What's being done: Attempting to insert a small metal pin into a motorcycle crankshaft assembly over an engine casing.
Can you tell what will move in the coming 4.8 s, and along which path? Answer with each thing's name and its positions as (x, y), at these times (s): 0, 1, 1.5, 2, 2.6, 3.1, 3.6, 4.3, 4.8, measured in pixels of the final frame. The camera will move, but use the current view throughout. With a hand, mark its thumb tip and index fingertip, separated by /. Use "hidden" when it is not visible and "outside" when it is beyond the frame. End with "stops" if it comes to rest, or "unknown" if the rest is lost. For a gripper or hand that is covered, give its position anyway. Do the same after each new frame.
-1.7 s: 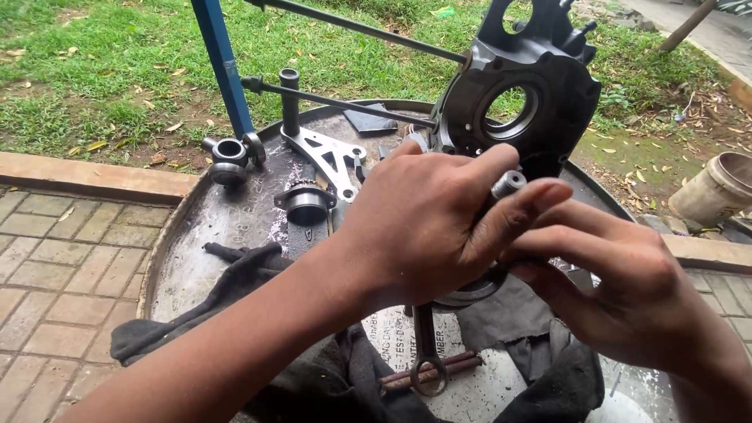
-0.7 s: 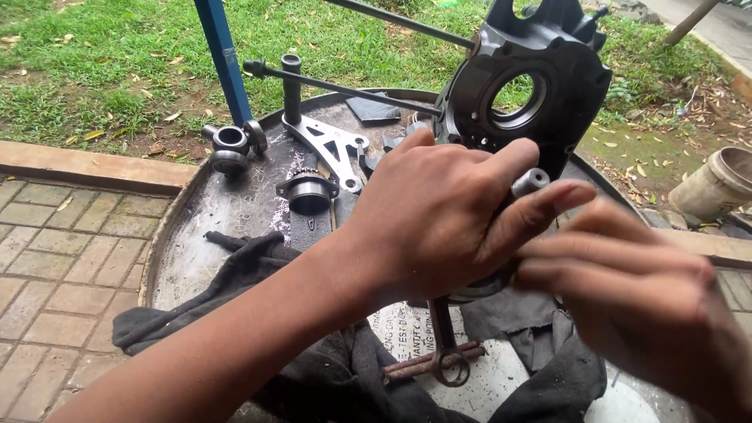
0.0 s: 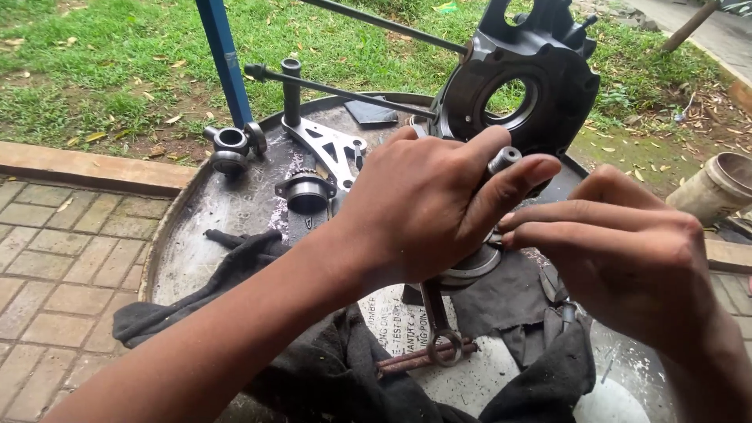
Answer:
steel crankshaft with connecting rod: (463, 258) (455, 245) (452, 238) (452, 269) (462, 256) (467, 258) (469, 257) (470, 260) (454, 232)
small grey metal pin: (495, 237) (509, 215) (515, 205) hidden hidden hidden hidden hidden (495, 251)
left hand: (544, 180)/(493, 176) (519, 152)/(484, 172) (510, 149)/(469, 181) (531, 204)/(491, 193) (533, 195)/(495, 193) (536, 198)/(513, 198) (530, 189)/(502, 195) (536, 191)/(515, 195) (506, 144)/(487, 170)
right hand: (532, 233)/(510, 237) (524, 223)/(500, 229) (528, 204)/(534, 187) (513, 270)/(498, 272) (529, 261)/(508, 271) (531, 261)/(509, 269) (539, 230)/(511, 231) (529, 247)/(518, 251) (518, 238)/(503, 239)

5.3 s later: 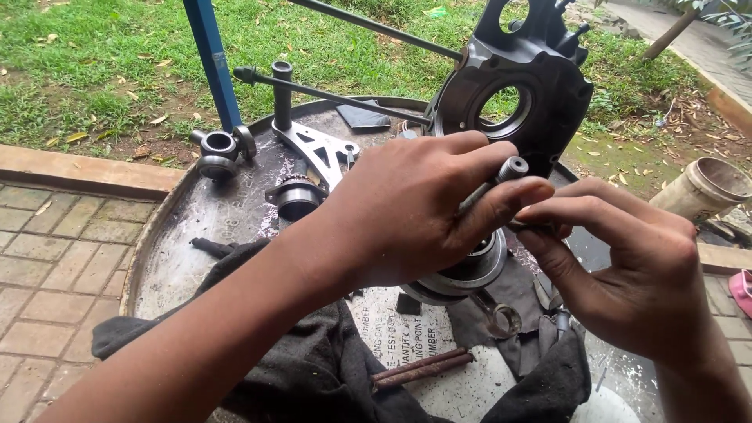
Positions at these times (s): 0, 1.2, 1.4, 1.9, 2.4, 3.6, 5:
steel crankshaft with connecting rod: (463, 264) (473, 302) (477, 300) (491, 319) (494, 323) (482, 301) (506, 305)
left hand: (535, 198)/(495, 193) (578, 291)/(539, 257) (579, 297)/(550, 257) (589, 322)/(542, 277) (593, 324)/(538, 277) (578, 269)/(548, 243) (576, 280)/(533, 264)
right hand: (517, 231)/(525, 223) (536, 248)/(543, 250) (531, 269)/(530, 257) (511, 276)/(549, 274) (517, 288)/(531, 257) (512, 235)/(510, 221) (503, 242)/(540, 253)

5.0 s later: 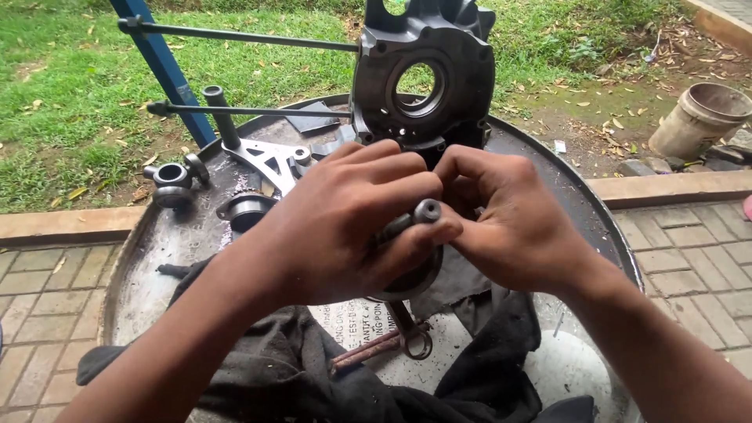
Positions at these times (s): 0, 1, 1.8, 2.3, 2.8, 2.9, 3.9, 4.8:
steel crankshaft with connecting rod: (399, 270) (407, 286) (392, 284) (385, 283) (373, 267) (375, 270) (384, 285) (345, 239)
left hand: (450, 235)/(424, 228) (459, 254)/(431, 242) (447, 252)/(463, 209) (452, 247)/(458, 210) (432, 221)/(393, 221) (436, 229)/(404, 224) (454, 255)/(429, 230) (382, 169)/(352, 186)
right hand: (416, 213)/(449, 216) (426, 253)/(440, 251) (447, 263)/(432, 262) (445, 261)/(403, 250) (430, 237)/(444, 223) (432, 239)/(444, 226) (427, 258)/(431, 247) (427, 199)/(421, 188)

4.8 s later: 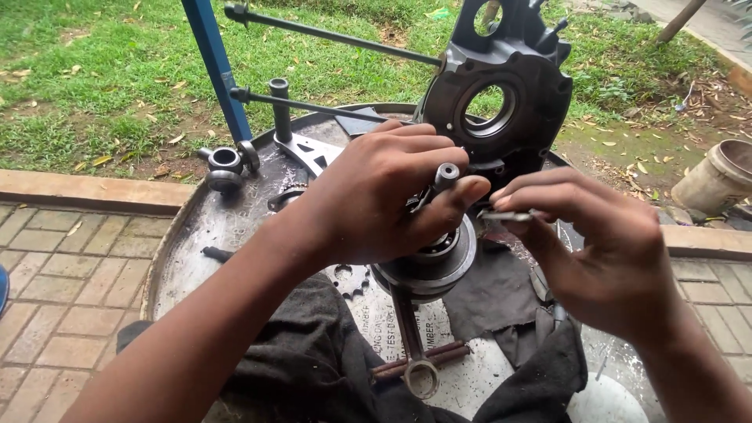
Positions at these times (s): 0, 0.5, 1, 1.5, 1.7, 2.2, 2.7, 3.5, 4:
small grey metal pin: (505, 216) (463, 258) (463, 262) hidden hidden hidden hidden hidden hidden
right hand: (503, 222)/(501, 211) (500, 257)/(465, 248) (496, 255)/(457, 250) (489, 246)/(464, 239) (494, 241)/(466, 234) (500, 236)/(478, 223) (496, 241)/(471, 217) (507, 246)/(477, 227) (497, 251)/(477, 230)

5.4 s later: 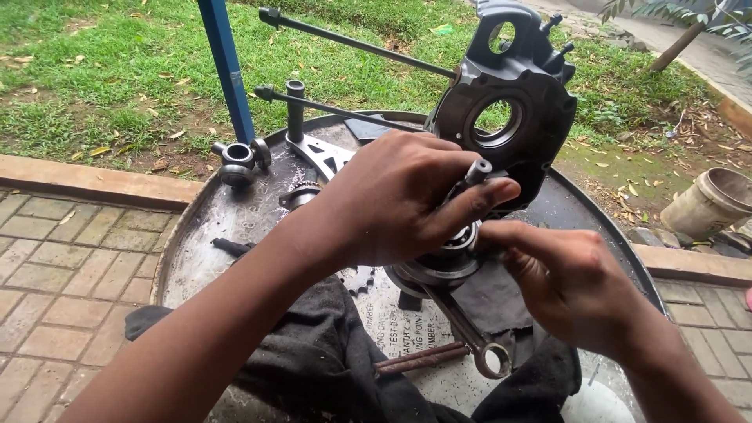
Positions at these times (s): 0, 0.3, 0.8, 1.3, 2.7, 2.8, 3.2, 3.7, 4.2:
small grey metal pin: hidden (491, 236) (491, 244) (505, 232) (482, 242) (491, 238) (476, 257) (475, 252) hidden
left hand: (506, 197)/(456, 220) (500, 187)/(437, 206) (506, 191)/(447, 220) (515, 220)/(484, 230) (497, 180)/(474, 201) (505, 187)/(487, 201) (499, 178)/(478, 190) (503, 178)/(478, 192) (508, 183)/(486, 185)
right hand: (501, 256)/(480, 235) (510, 240)/(490, 220) (510, 245)/(486, 223) (516, 233)/(500, 209) (508, 242)/(482, 239) (514, 230)/(487, 222) (506, 257)/(479, 247) (512, 257)/(475, 247) (504, 256)/(485, 236)

